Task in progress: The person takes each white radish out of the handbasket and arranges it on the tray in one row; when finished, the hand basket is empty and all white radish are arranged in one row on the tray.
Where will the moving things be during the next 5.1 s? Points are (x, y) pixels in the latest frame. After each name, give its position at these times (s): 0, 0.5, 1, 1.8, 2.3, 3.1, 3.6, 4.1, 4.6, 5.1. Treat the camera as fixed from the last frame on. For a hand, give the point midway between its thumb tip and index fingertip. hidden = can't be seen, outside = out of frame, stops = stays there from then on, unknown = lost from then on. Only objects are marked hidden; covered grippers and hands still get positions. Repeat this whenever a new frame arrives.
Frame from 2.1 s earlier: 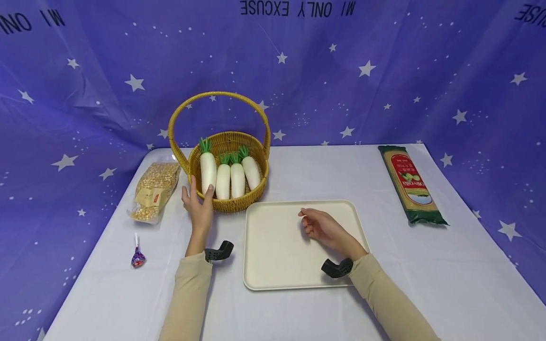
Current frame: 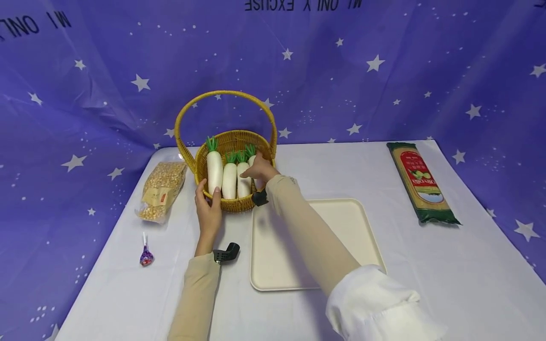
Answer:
white radish with green top: (254, 165) (250, 171) (249, 172) (245, 167) (252, 175) (265, 251) (260, 255) stops
right hand: (249, 162) (248, 165) (243, 166) (241, 163) (252, 174) (263, 255) (259, 258) (260, 257) (262, 256) (274, 239)

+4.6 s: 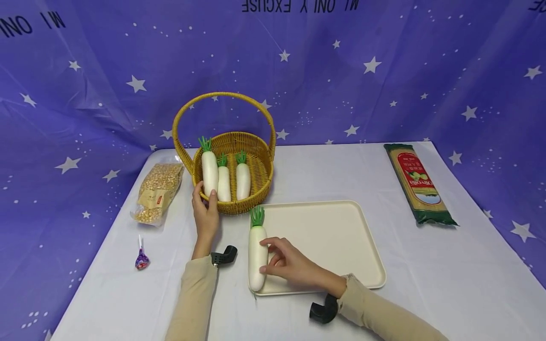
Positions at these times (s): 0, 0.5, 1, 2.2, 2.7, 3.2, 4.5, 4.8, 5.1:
white radish with green top: (243, 181) (243, 181) (243, 181) (242, 180) (241, 179) (238, 179) (261, 181) (283, 212) (290, 240)
right hand: (259, 259) (271, 241) (263, 180) (246, 166) (245, 172) (236, 169) (264, 176) (283, 209) (291, 238)

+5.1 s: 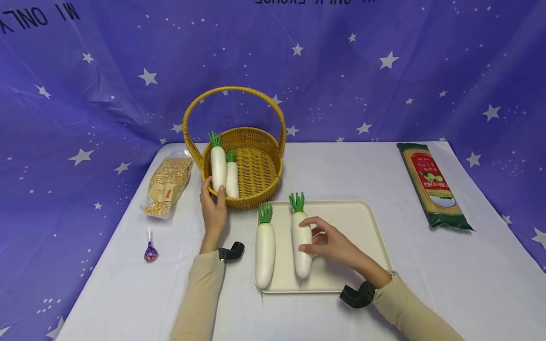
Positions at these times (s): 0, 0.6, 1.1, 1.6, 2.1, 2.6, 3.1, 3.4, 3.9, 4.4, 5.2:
white radish with green top: (301, 243) (304, 253) (304, 254) (305, 254) (308, 231) stops
right hand: (299, 237) (300, 249) (299, 246) (299, 243) (309, 233) (284, 209) (247, 162) (248, 148) (231, 152) (223, 163) (218, 162)

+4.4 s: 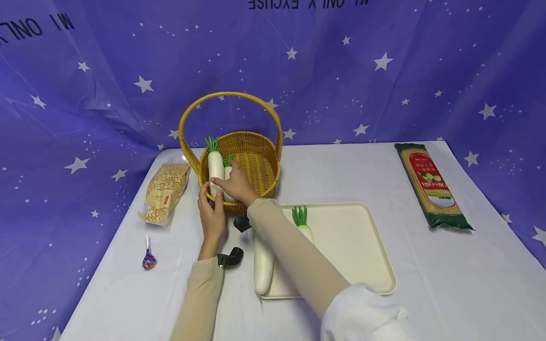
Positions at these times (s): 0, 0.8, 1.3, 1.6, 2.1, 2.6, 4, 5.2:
white radish with green top: (216, 171) (214, 171) (214, 171) (217, 166) (225, 161) (247, 179) (341, 254) (345, 254)
right hand: (220, 168) (215, 167) (215, 165) (221, 160) (224, 153) (248, 171) (341, 247) (348, 243)

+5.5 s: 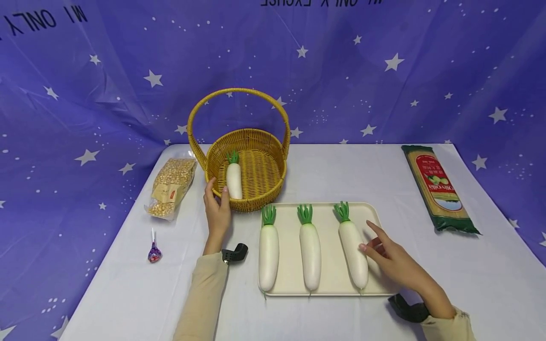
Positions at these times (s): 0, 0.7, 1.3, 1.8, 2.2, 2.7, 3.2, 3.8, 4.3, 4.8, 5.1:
white radish with green top: (234, 181) (234, 181) (234, 181) (234, 181) (234, 181) (234, 181) (229, 180) (231, 180) (234, 176) (234, 163) (239, 168)
right hand: (363, 235) (345, 219) (257, 172) (251, 151) (248, 152) (237, 165) (235, 177) (230, 178) (229, 171) (234, 158) (246, 161)

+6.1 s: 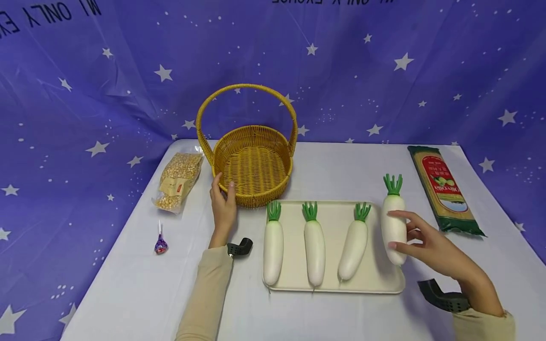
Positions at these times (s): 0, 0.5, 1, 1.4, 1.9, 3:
white radish with green top: (394, 229) (391, 255) (388, 255) (390, 254) (390, 242) (390, 242)
right hand: (390, 230) (387, 255) (381, 256) (383, 254) (390, 237) (349, 234)

